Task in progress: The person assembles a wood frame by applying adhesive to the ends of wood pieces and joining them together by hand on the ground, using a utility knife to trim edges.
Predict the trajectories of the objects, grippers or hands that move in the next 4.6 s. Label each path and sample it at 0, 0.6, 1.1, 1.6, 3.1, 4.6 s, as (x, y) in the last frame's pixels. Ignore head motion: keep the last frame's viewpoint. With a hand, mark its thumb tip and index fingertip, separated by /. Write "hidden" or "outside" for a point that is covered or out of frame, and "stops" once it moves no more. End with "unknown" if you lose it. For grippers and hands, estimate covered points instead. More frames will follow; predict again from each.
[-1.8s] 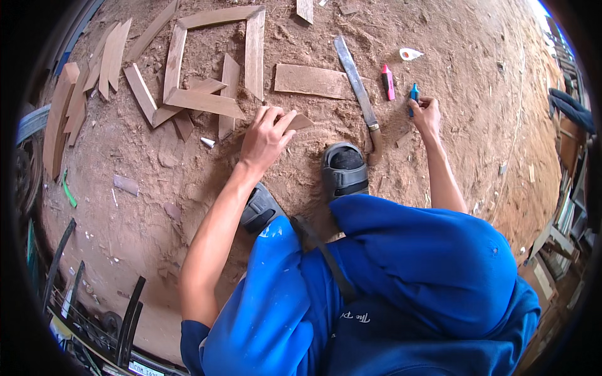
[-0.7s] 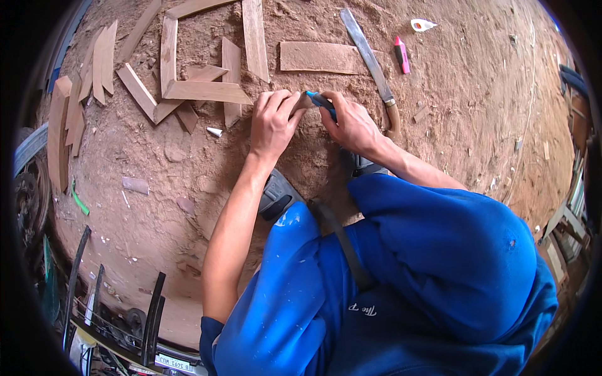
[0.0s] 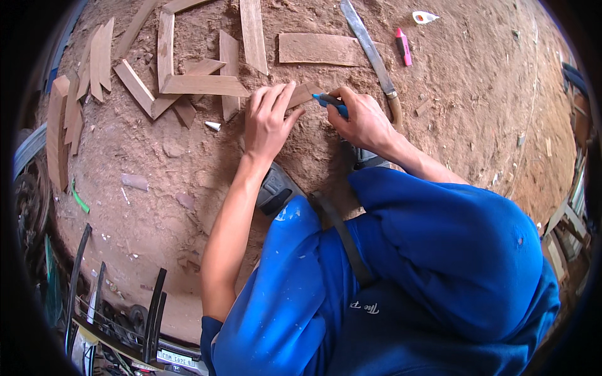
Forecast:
blue highlighter marker: (329, 102) (284, 126) (278, 115) (276, 111) (269, 106) (270, 118)
mitered wood strip with marked lines: (297, 96) (277, 104) (282, 101) (288, 98) (285, 98) (282, 102)
left hand: (298, 106)/(293, 87) (261, 124)/(251, 105) (266, 124)/(259, 103) stops
right hand: (332, 110)/(335, 100) (292, 136)/(280, 116) (285, 127)/(277, 103) (287, 127)/(278, 102) (283, 130)/(274, 103) (286, 144)/(278, 115)

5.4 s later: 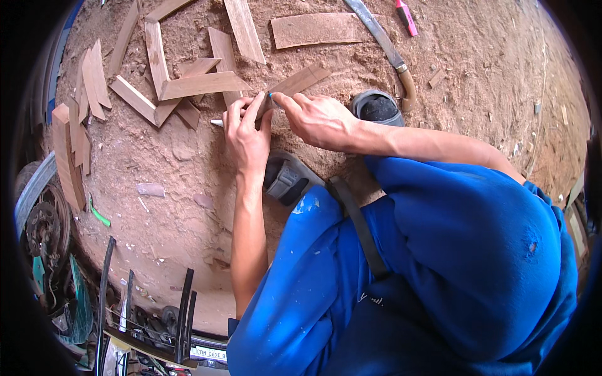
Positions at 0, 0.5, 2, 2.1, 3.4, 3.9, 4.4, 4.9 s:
blue highlighter marker: (274, 99) (284, 108) (276, 100) (277, 101) (279, 105) (278, 107) (282, 111) (297, 119)
right hand: (293, 120)/(280, 94) (298, 123)/(287, 99) (288, 114)/(283, 96) (289, 116)/(285, 99) (293, 117)/(287, 99) (290, 117)/(279, 97) (291, 118)/(281, 101) (303, 126)/(291, 112)

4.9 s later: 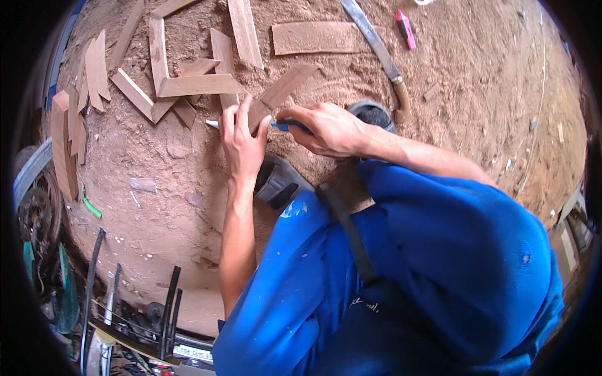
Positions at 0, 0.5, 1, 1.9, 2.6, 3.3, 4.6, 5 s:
blue highlighter marker: (290, 125) (359, 67) (368, 30) stops
mitered wood strip with marked lines: (277, 93) (289, 97) (294, 102) (271, 87) (263, 85) (263, 85) (274, 93) (271, 91)
left hand: (267, 117)/(254, 98) (292, 121)/(279, 120) (308, 125)/(309, 114) (240, 93)/(249, 91) (244, 92)/(250, 90) (247, 91)/(251, 88) (243, 93)/(244, 88) (243, 93)/(245, 89)
right hand: (296, 133)/(285, 118) (366, 76)/(361, 62) (324, 101)/(319, 90) (289, 95)/(288, 96) (280, 96)/(279, 94) (280, 94)/(275, 93) (294, 102)/(291, 102) (290, 95)/(287, 95)

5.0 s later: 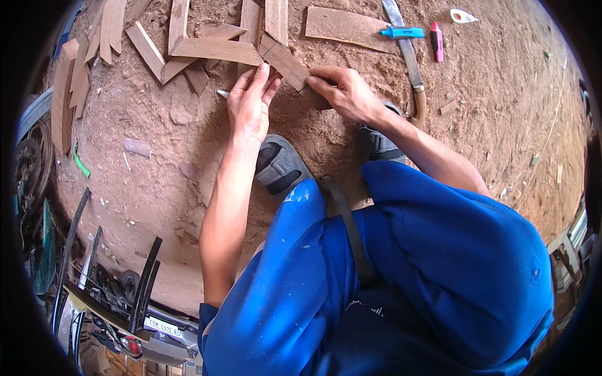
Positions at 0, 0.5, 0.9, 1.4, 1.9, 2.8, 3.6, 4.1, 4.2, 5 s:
mitered wood strip with marked lines: (292, 71) (290, 69) (288, 69) (283, 67) (280, 65) (276, 64) (275, 64) (279, 66) stops
right hand: (311, 80)/(307, 79) (309, 78)/(302, 81) (305, 78)/(299, 80) (298, 80)/(295, 77) (294, 78)/(289, 76) (292, 78)/(287, 79) (289, 79)/(285, 78) (282, 38)/(286, 44) (280, 39)/(284, 46) (272, 44)/(278, 52)

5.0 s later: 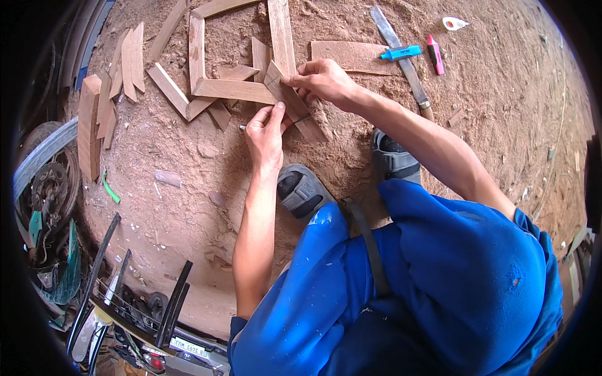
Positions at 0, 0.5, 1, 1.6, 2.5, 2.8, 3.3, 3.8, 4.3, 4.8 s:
mitered wood strip with marked lines: (293, 102) (296, 103) (296, 107) (326, 130) (321, 124) (317, 114) (310, 109) (302, 111) stops
partly assembled four-sided wood frame: (235, 90) (237, 91) (238, 92) (241, 89) (243, 87) (243, 88) (240, 88) (238, 75) stops
left hand: (278, 103)/(284, 105) (281, 104)/(288, 108) (281, 109)/(286, 111) (315, 130)/(316, 129) (312, 123)/(310, 125) (307, 113)/(306, 113) (298, 111)/(299, 111) (291, 111)/(291, 108) (288, 112)/(285, 108) (290, 113)/(285, 108)
right hand: (284, 80)/(291, 86) (281, 76)/(282, 80) (278, 77)/(278, 81) (291, 67)/(286, 73) (298, 67)/(292, 71) (295, 69)/(295, 73) (294, 77)/(291, 82) (292, 76)/(292, 81) (289, 80)/(298, 85) (286, 78)/(291, 83)

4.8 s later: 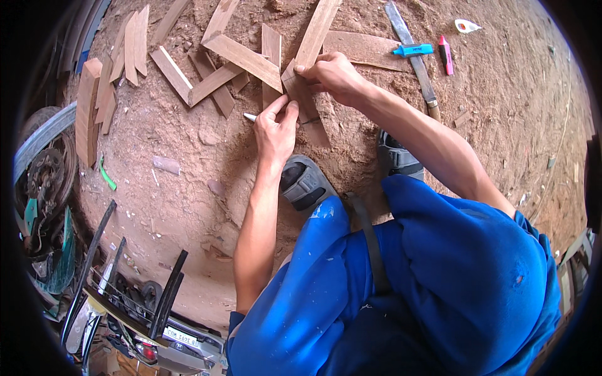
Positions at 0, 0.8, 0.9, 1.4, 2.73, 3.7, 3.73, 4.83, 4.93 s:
left hand: (295, 103)/(290, 98) (285, 84)/(288, 87) (286, 82)/(288, 85) (285, 83)/(287, 87) (274, 78)/(279, 80) (293, 89)/(295, 86) stops

